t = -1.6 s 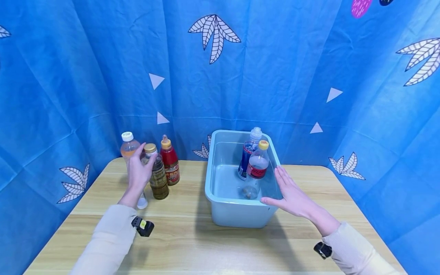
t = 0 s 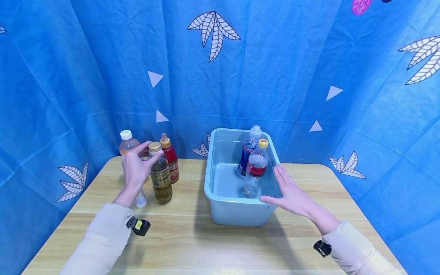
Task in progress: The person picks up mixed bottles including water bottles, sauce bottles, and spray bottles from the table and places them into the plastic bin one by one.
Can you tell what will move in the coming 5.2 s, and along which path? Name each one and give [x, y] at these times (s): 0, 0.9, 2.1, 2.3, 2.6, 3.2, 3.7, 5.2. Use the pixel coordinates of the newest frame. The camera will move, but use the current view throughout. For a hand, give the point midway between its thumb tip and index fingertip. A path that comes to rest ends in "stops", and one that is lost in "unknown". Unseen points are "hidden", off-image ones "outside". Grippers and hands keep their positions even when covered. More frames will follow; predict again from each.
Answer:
gold-capped bottle of tea: [160, 175] [170, 168] [186, 148] [191, 146] [200, 142] [217, 144] [229, 152] [244, 173]
left hand: [152, 147] [163, 137] [182, 110] [187, 106] [198, 103] [217, 106] [231, 117] [248, 149]

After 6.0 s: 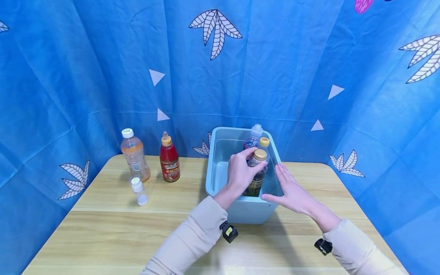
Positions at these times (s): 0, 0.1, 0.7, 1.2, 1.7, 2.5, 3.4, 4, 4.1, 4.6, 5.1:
gold-capped bottle of tea: [256, 178] [256, 178] [262, 179] [263, 182] stops
left hand: [260, 155] [261, 155] [266, 158] [269, 161] [270, 165] [270, 168] [268, 169] [262, 170] [260, 170] [248, 171] [234, 171]

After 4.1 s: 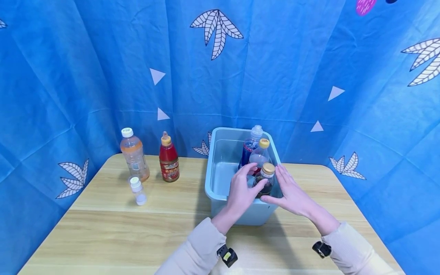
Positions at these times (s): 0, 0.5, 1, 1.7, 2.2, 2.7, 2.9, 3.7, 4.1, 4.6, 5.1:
left hand: [260, 172] [248, 172] [233, 172] [206, 172] [186, 175] [164, 177] [155, 177] [135, 177] stops

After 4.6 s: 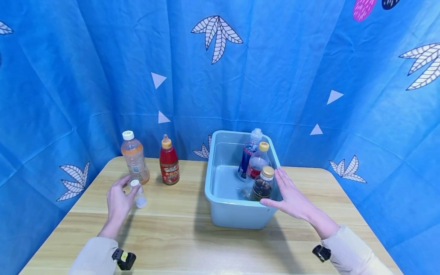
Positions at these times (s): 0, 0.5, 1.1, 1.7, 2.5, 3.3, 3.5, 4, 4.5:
small clear bottle with white cap: [139, 194] [138, 194] [143, 194] [157, 190] [171, 177] [185, 165] [189, 161] [201, 152] [211, 147]
left hand: [131, 181] [132, 181] [136, 181] [148, 177] [163, 164] [178, 151] [182, 146] [196, 137] [207, 130]

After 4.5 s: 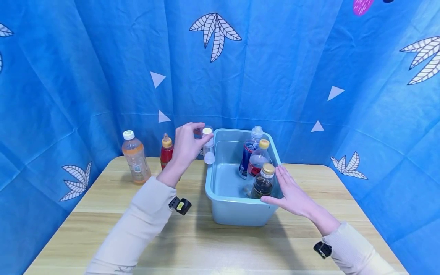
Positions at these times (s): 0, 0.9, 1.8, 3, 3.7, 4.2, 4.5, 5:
small clear bottle with white cap: [208, 146] [224, 143] [228, 143] [229, 150] [231, 154] [233, 155] stops
left hand: [206, 129] [222, 127] [227, 127] [229, 137] [230, 142] [232, 143] [232, 145] [233, 148]

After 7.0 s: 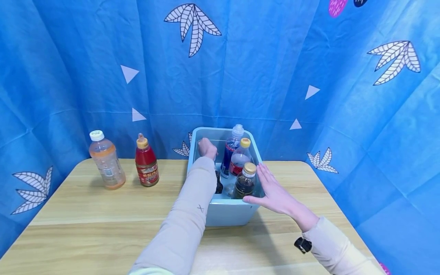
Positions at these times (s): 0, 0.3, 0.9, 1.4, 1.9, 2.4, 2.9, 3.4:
left hand: [211, 150] [211, 150] [211, 152] [213, 152] [214, 143] [216, 136] [219, 128] [218, 126]

